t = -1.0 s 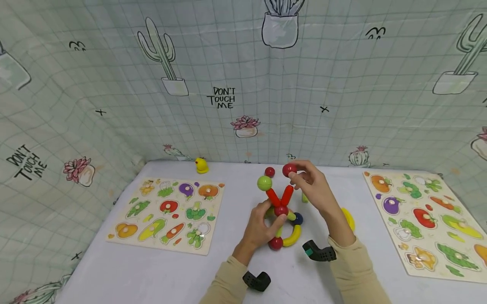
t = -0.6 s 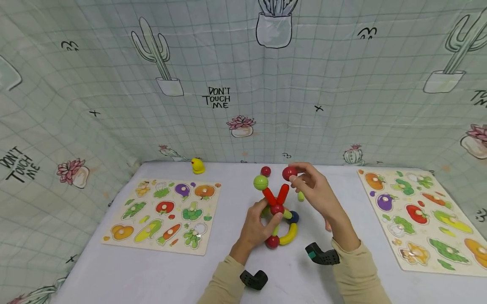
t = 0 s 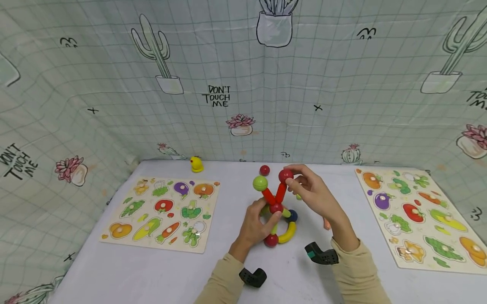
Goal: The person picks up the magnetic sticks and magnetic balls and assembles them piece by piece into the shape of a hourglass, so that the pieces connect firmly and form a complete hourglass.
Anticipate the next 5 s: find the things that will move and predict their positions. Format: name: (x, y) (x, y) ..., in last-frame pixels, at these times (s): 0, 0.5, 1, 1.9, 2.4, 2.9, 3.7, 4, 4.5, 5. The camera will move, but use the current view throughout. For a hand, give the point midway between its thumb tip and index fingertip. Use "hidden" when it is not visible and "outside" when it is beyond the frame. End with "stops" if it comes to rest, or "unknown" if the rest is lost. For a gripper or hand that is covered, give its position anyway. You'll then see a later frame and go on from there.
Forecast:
yellow curved magnetic stick: (342, 216) (342, 216) (342, 216) (342, 216) (343, 217) (343, 216) (331, 191) (322, 183) (310, 170) (292, 160)
right hand: (287, 176) (294, 170) (310, 182) (339, 209) (340, 213) (342, 213) (331, 187) (321, 179) (309, 165) (292, 156)

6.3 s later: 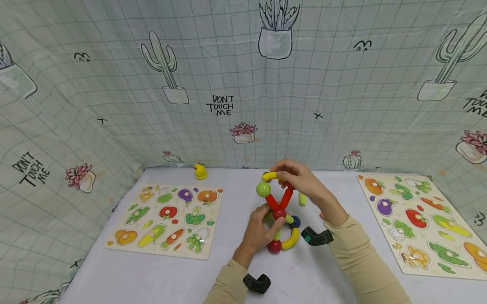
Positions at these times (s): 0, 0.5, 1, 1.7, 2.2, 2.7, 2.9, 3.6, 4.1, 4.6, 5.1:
red magnetic ball: (291, 185) (291, 185) (290, 183) (289, 181) (289, 181) (290, 182) (290, 180) (286, 177) stops
right hand: (276, 171) (275, 175) (273, 174) (279, 164) (290, 174) (301, 193) (302, 199) (299, 202) (302, 190) (301, 190) (298, 193)

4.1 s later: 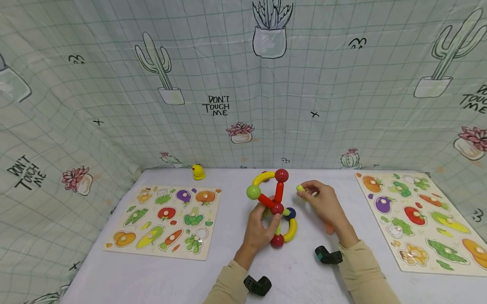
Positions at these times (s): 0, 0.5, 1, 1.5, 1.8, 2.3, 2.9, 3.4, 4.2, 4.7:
light green short magnetic stick: (301, 191) (300, 193) (295, 196) (288, 198) (284, 200) stops
right hand: (300, 189) (298, 190) (296, 192) (290, 196) (286, 198) (282, 201) (291, 199) (288, 189) (277, 181) (273, 179)

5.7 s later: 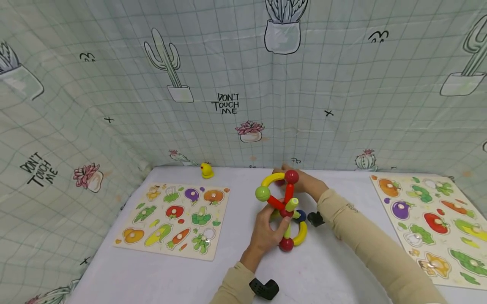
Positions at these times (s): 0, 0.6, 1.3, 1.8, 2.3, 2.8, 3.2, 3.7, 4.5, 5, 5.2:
red magnetic ball: (279, 181) (284, 181) hidden hidden (300, 180) (304, 187) (307, 186) (300, 197) stops
right hand: (279, 184) (282, 184) (288, 179) (293, 178) (298, 179) (302, 184) (307, 183) (300, 195) (313, 192) (324, 197) (331, 200)

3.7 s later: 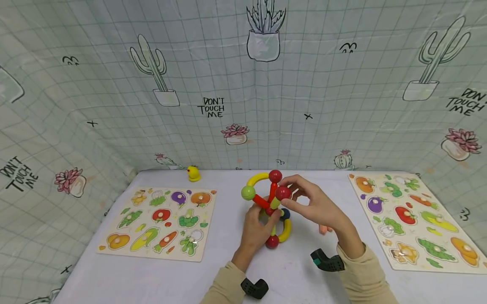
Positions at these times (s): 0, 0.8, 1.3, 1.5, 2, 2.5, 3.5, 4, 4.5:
pink curved magnetic stick: hidden (329, 222) (329, 222) (329, 222) (328, 219) (328, 219) (318, 202) (310, 196) (297, 190)
right hand: (283, 193) (296, 190) (306, 195) (313, 197) (321, 212) (324, 213) (319, 203) (307, 193) (299, 186)

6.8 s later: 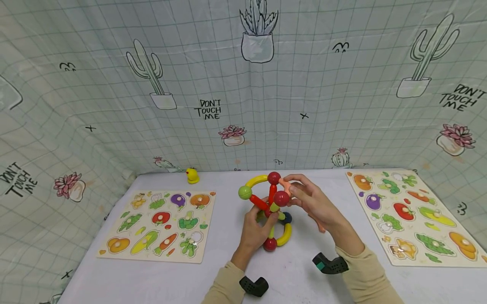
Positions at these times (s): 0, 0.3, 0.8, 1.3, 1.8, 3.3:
red magnetic ball: (274, 178) (276, 178) (272, 177) (267, 175) stops
red magnetic ball: (282, 198) (286, 204) (292, 200) (292, 195) stops
pink curved magnetic stick: (287, 187) (289, 188) (286, 183) (284, 180) stops
pink curved magnetic stick: (320, 225) (320, 225) (320, 225) (320, 225) (318, 220) (318, 177)
right hand: (288, 183) (290, 187) (290, 182) (298, 196) (313, 218) (318, 179)

